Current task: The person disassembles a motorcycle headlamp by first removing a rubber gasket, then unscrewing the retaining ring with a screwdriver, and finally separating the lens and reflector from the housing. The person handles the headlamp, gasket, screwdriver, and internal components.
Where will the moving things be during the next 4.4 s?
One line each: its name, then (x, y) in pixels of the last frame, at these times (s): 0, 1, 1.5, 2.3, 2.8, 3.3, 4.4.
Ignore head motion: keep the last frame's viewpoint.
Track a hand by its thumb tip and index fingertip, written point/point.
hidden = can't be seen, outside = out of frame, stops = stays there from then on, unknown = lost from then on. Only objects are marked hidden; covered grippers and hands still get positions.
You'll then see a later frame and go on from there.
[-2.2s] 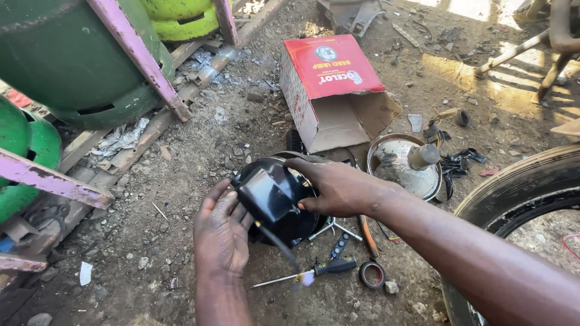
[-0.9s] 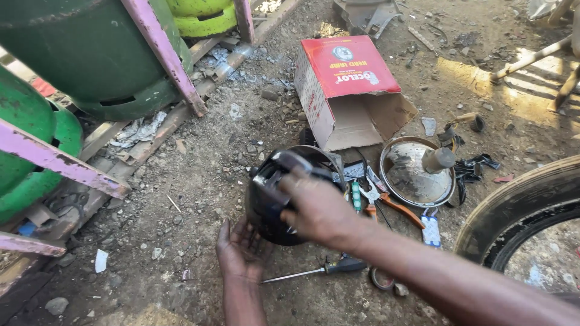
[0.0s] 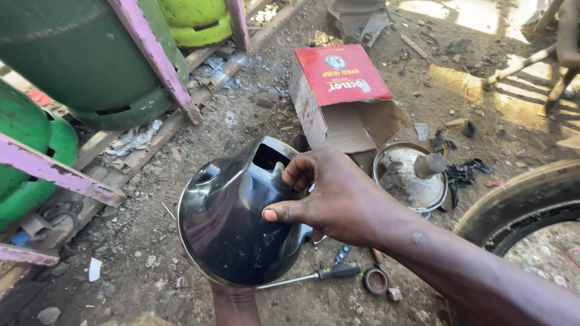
glossy black headlamp housing: (243, 214) (288, 177) (298, 189) (260, 195) (279, 198) (291, 188) (306, 202)
left hand: (232, 298)/(261, 256) (285, 192)/(253, 178) (272, 214)/(256, 179) (235, 201)/(211, 181) (258, 199)/(239, 181) (280, 194)/(248, 169) (279, 201)/(267, 192)
right hand: (262, 218)/(283, 203) (300, 214)/(300, 196) (299, 217)/(294, 215) (281, 212)/(258, 206) (289, 205)/(286, 146) (315, 193)/(308, 136) (318, 193)/(298, 157)

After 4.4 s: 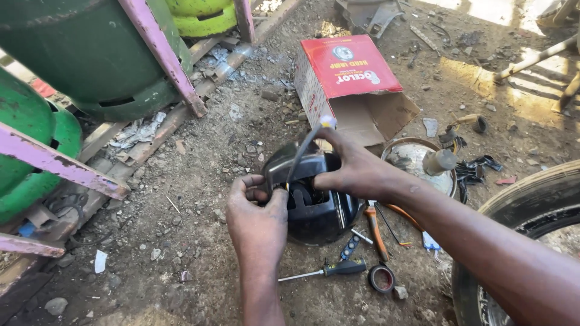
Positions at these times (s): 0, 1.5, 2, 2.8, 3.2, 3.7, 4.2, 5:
glossy black headlamp housing: (308, 193) (320, 125) (277, 142) (323, 163) (320, 182) (330, 185) (328, 184) (219, 172)
chrome reflector with wire: hidden (278, 245) (276, 260) (253, 251) stops
dusty black headlamp housing: (319, 218) (319, 218) (319, 218) hidden hidden hidden hidden (309, 191)
left hand: (281, 191)/(269, 182) (230, 208)/(254, 219) (228, 218)/(240, 230) (299, 182)/(292, 162) (271, 190)/(257, 171) (272, 182)/(274, 179) (272, 183)/(274, 176) (209, 205)/(196, 210)
right hand: (321, 184)/(300, 147) (353, 87)/(346, 124) (303, 142)/(317, 99) (342, 129)/(337, 133) (366, 93)/(330, 105) (362, 161)/(325, 140) (361, 155)/(331, 137) (329, 175)/(340, 166)

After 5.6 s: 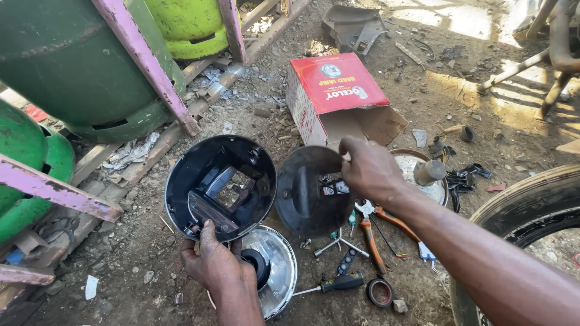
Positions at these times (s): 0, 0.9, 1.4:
glossy black headlamp housing: (220, 188) (224, 190) (234, 157)
dusty black headlamp housing: (314, 192) (315, 210) (322, 210)
left hand: (208, 224)/(198, 229) (212, 230)/(198, 228) (226, 182)/(213, 180)
right hand: (346, 163)/(342, 157) (340, 177)/(330, 170) (352, 182)/(332, 170)

